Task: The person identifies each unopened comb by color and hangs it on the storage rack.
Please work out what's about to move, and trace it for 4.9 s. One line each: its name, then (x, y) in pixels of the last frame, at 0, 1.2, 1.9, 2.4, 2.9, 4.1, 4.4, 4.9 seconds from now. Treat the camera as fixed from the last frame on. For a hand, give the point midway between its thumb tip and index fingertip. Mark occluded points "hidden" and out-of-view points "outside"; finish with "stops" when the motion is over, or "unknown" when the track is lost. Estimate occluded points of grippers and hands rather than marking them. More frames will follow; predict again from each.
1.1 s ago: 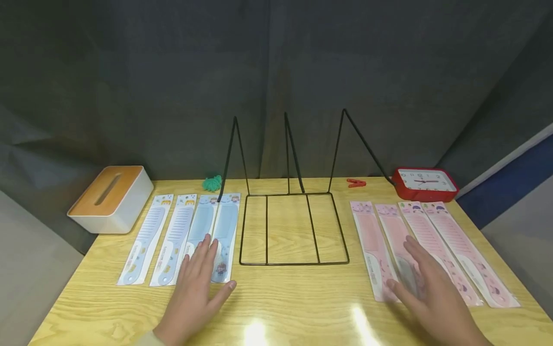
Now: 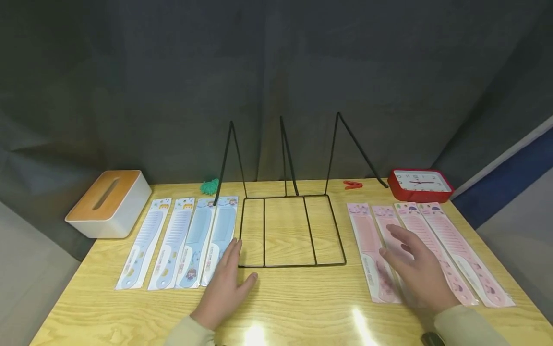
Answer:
packaged pink fine-tooth comb: (370, 250) (370, 250) (370, 250) (370, 250) (369, 251) (366, 258) (356, 262) (331, 267)
right hand: (389, 233) (380, 201) (374, 201) (372, 204) (367, 206) (370, 198) (364, 197) (346, 202)

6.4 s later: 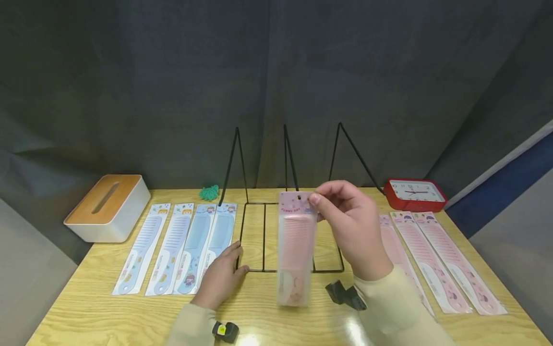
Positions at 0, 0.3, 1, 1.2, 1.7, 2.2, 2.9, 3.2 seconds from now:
packaged pink fine-tooth comb: (296, 250) (295, 246) (289, 231) (293, 234) (289, 224) (287, 212) (285, 195) (286, 186)
right hand: (320, 195) (319, 194) (312, 195) (311, 194) (309, 182) (307, 169) (303, 152) (302, 146)

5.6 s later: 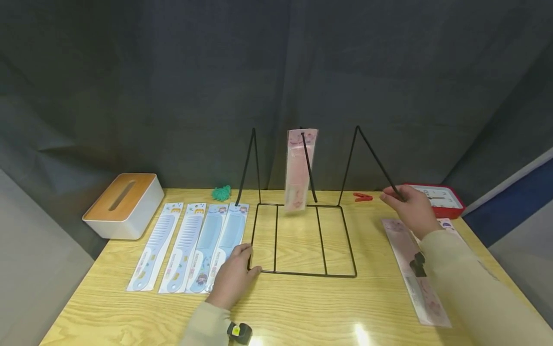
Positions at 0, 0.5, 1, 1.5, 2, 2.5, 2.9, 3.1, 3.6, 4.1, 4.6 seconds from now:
packaged pink fine-tooth comb: (412, 269) (412, 269) (412, 269) (412, 269) (409, 274) (409, 274) (400, 277) (389, 281) (352, 293) (328, 294) (317, 280)
right hand: (387, 193) (397, 209) (397, 217) (395, 221) (398, 220) (399, 222) (393, 217) (384, 218) (356, 225) (336, 221) (331, 205)

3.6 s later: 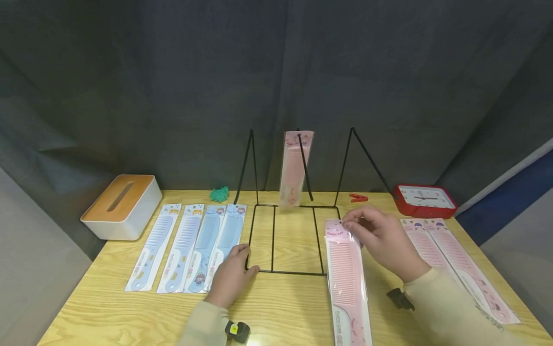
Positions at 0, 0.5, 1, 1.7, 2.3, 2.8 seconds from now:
packaged pink fine-tooth comb: (347, 288) (323, 288) (313, 273) (306, 250) (297, 218) hidden
right hand: (351, 223) (331, 218) (326, 203) (319, 191) (315, 166) unknown

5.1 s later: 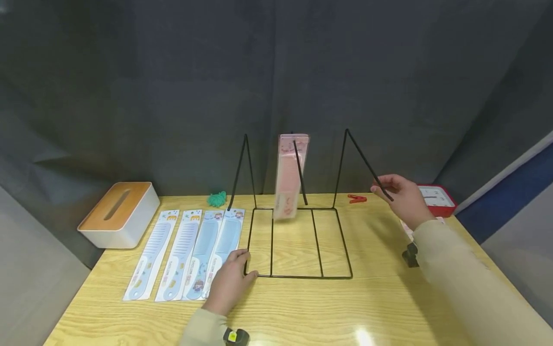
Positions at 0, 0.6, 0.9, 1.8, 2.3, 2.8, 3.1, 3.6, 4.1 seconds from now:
packaged pink wide-tooth comb: (408, 231) (408, 231) (408, 231) (425, 257) (420, 263) (401, 296) (361, 309) (316, 298) (300, 265)
right hand: (378, 185) (407, 200) (414, 212) (418, 226) (407, 226) (376, 239) (355, 247) (328, 234) (320, 212)

